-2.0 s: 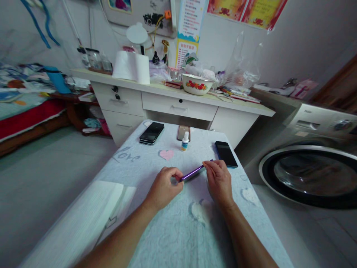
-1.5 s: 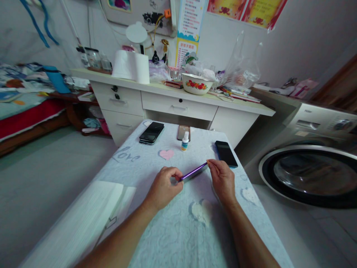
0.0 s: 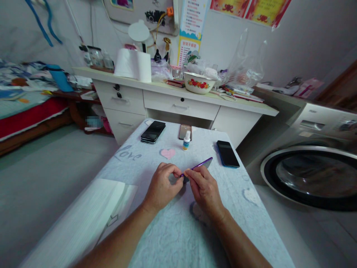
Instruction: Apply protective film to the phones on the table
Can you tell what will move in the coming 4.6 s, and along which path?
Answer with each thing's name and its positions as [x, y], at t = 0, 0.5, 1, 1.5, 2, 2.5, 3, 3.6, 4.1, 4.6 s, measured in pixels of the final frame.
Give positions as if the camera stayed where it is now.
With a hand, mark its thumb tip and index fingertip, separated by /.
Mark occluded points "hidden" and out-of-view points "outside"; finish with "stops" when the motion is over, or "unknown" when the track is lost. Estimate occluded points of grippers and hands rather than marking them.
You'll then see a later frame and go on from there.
right hand: [191, 178]/[184, 172] [196, 174]/[189, 169] [210, 164]/[205, 160] [211, 162]/[207, 159] [193, 176]/[187, 172] [203, 168]/[199, 164] [215, 160]/[211, 158] [212, 164]/[209, 163] unknown

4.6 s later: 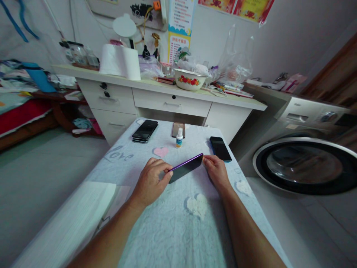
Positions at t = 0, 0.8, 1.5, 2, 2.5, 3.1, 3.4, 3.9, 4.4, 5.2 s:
right hand: [205, 159]/[202, 158] [205, 158]/[202, 157] [198, 161]/[194, 158] [195, 164]/[190, 160] [189, 169]/[183, 165] [177, 179]/[169, 174] [181, 175]/[175, 170] [176, 178]/[170, 175] stops

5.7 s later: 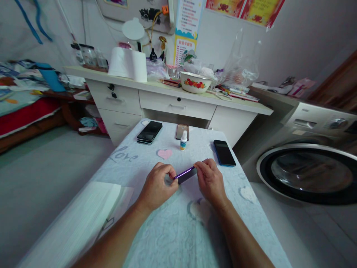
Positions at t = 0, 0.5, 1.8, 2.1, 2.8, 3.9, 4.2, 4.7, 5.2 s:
right hand: [198, 168]/[193, 165] [210, 161]/[206, 158] unknown

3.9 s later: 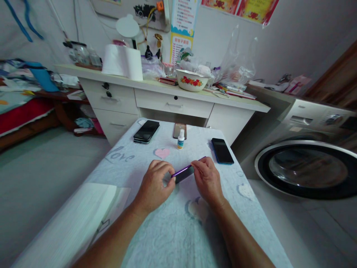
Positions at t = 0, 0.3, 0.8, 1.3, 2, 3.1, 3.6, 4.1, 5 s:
purple smartphone: [186, 173] [186, 170] [187, 169] [188, 168] [186, 173] [190, 167] stops
right hand: [196, 167]/[190, 164] [188, 173]/[182, 168] [186, 175]/[180, 171] [184, 177]/[178, 173] [193, 170]/[187, 167] [185, 175]/[180, 173] [183, 176]/[178, 173] [184, 177]/[177, 173] [182, 179]/[175, 173]

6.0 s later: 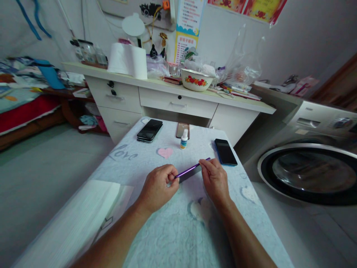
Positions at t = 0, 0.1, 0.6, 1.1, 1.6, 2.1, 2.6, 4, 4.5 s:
right hand: [203, 166]/[199, 161] [199, 169]/[194, 163] [182, 182]/[176, 174] [200, 169]/[194, 163] [210, 160]/[206, 157] [210, 162]/[206, 160] [209, 161]/[205, 159] [208, 161]/[205, 159] [211, 161]/[207, 158]

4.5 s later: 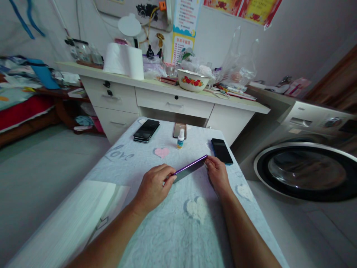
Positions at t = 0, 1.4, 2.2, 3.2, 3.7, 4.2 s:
left hand: [174, 177]/[176, 178] [175, 174]/[176, 169] [176, 173]/[177, 170] stops
right hand: [207, 160]/[203, 157] [199, 166]/[192, 154] [198, 168]/[194, 159] [203, 166]/[200, 157] [195, 173]/[188, 162] [190, 178]/[182, 165]

